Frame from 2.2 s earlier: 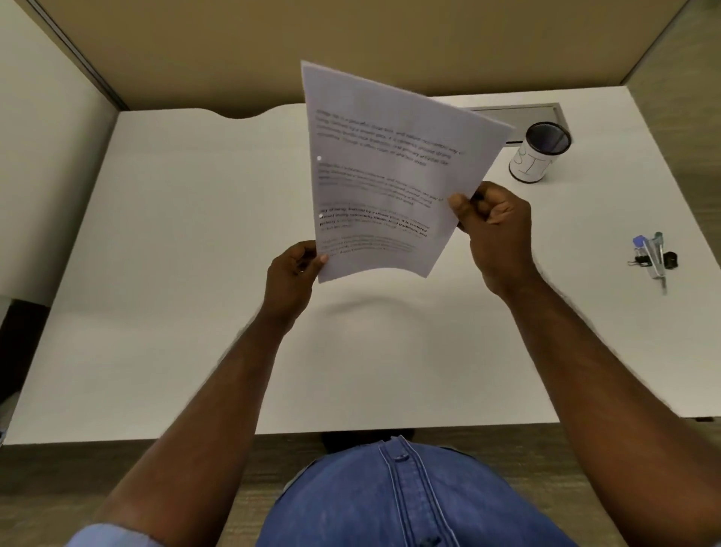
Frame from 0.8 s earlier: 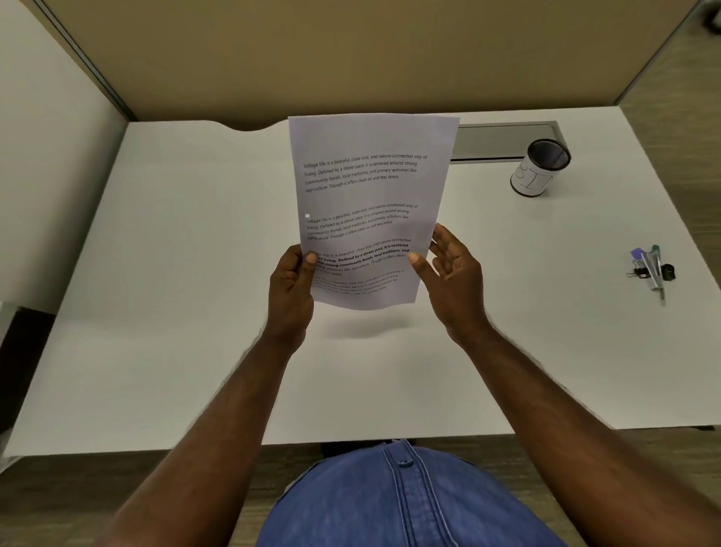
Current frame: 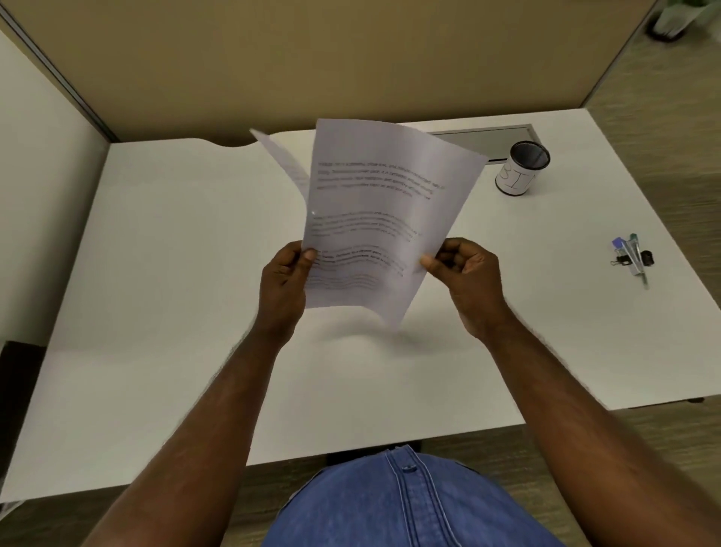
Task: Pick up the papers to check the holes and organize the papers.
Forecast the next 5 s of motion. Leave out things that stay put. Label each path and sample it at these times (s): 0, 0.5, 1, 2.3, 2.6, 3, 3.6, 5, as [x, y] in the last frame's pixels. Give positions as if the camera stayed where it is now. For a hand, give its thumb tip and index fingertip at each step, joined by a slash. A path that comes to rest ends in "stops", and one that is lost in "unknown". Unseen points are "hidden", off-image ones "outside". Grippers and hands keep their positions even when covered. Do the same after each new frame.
stack of printed white papers: [374, 220] [392, 264] [363, 226] [366, 258] [363, 258] [376, 271] [374, 278] [374, 219]
left hand: [312, 250]/[325, 246] [336, 259]/[350, 259] [298, 242]/[311, 237] [349, 271]/[361, 257] [354, 262]/[362, 253] [358, 257]/[362, 257] [358, 264]/[359, 260] [311, 239]/[323, 237]
right hand: [419, 264]/[425, 252] [452, 251]/[407, 257] [422, 249]/[424, 224] [374, 289]/[380, 277] [372, 300]/[374, 262] [361, 315]/[387, 236] [361, 320]/[387, 240] [431, 234]/[428, 224]

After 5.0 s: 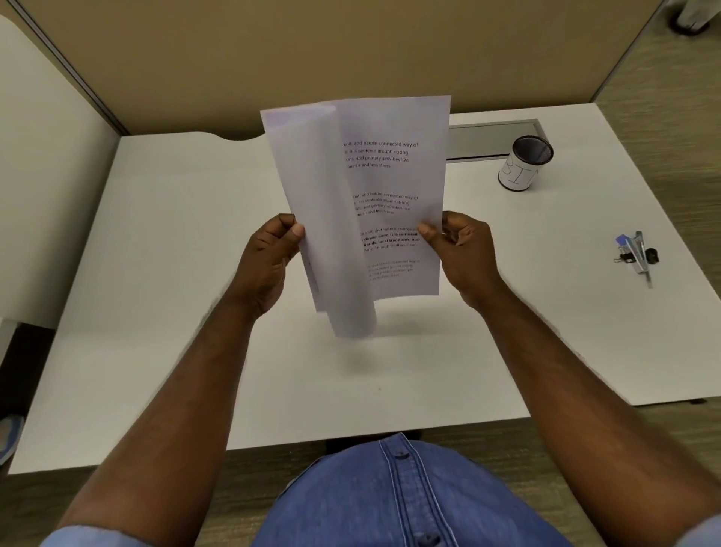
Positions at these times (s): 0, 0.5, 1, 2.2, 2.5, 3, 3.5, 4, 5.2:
stack of printed white papers: [363, 209] [363, 211] [357, 221] [350, 211] [358, 199] [359, 215] [371, 215] [372, 207] [191, 299]
left hand: [301, 227]/[312, 225] [309, 234]/[316, 224] [308, 243]/[313, 228] [300, 232]/[303, 225] [304, 218]/[316, 216] [337, 251]/[333, 245] [340, 230]/[345, 215] [325, 232]/[339, 216] [130, 322]/[132, 322]
right hand: [420, 225]/[417, 215] [418, 237]/[418, 229] [423, 234]/[420, 227] [404, 237]/[406, 225] [392, 241]/[438, 189] [358, 305]/[379, 208] [371, 290]/[396, 200] [435, 223]/[443, 212] [224, 305]/[225, 310]

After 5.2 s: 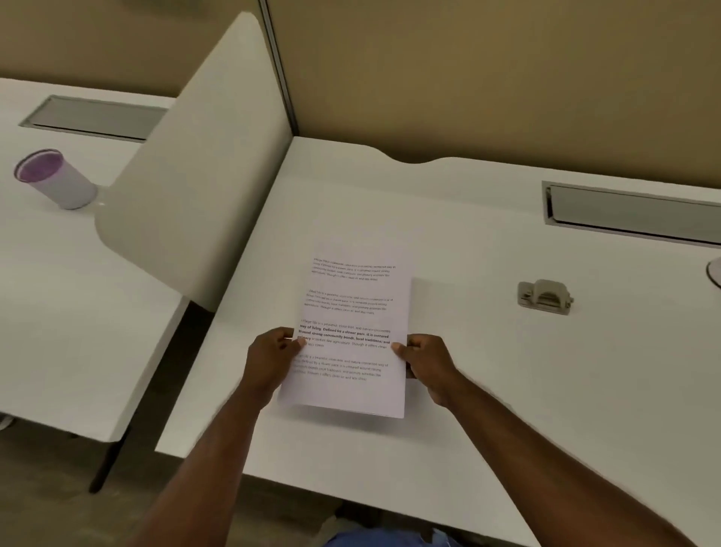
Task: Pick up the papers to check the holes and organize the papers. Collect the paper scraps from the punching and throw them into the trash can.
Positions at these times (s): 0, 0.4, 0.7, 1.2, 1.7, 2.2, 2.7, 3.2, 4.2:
stack of printed white papers: [351, 325] [307, 323] stops
left hand: [304, 339]/[306, 340] [261, 332]/[259, 332] [276, 335]/[261, 318] [400, 465]/[398, 430] [487, 504]/[430, 448] [599, 460]/[538, 400] [518, 374]/[496, 343] [511, 464]/[480, 417] [496, 453]/[470, 407]
right hand: [395, 346]/[392, 351] [340, 339]/[345, 347] [394, 357]/[394, 360] [574, 439]/[569, 430] [627, 480]/[620, 471] [625, 471]/[619, 451] [630, 472]/[634, 443] [546, 430]/[573, 396] [573, 408]/[548, 382]

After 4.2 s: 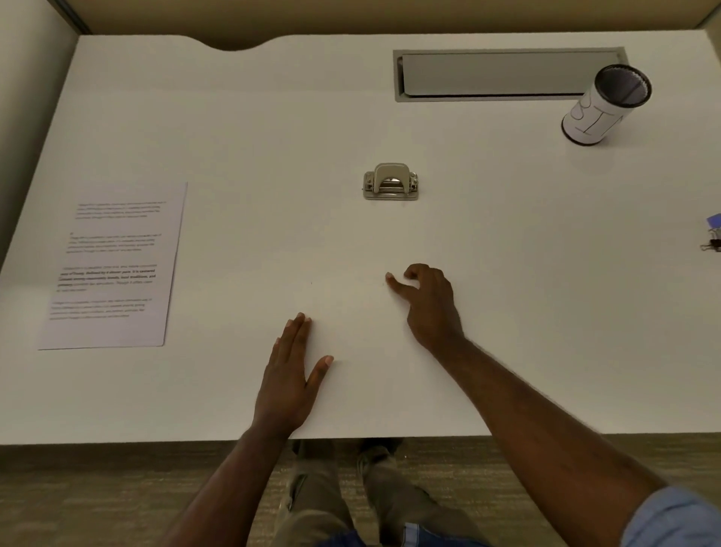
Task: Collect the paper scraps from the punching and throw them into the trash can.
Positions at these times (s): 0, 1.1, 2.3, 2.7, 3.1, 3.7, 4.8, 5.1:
left hand: [327, 357]/[303, 317] [325, 353]/[301, 316] [325, 354]/[303, 316] [331, 350]/[305, 309] [374, 310]/[372, 296] [399, 299]/[396, 294] [388, 245]/[392, 251] [492, 186]/[497, 194]
right hand: [418, 295]/[391, 274] [391, 311]/[402, 294] [397, 299]/[395, 300] [411, 297]/[401, 300] [429, 290]/[431, 289] [426, 304]/[431, 300] [453, 274]/[456, 266] [531, 213]/[529, 208]

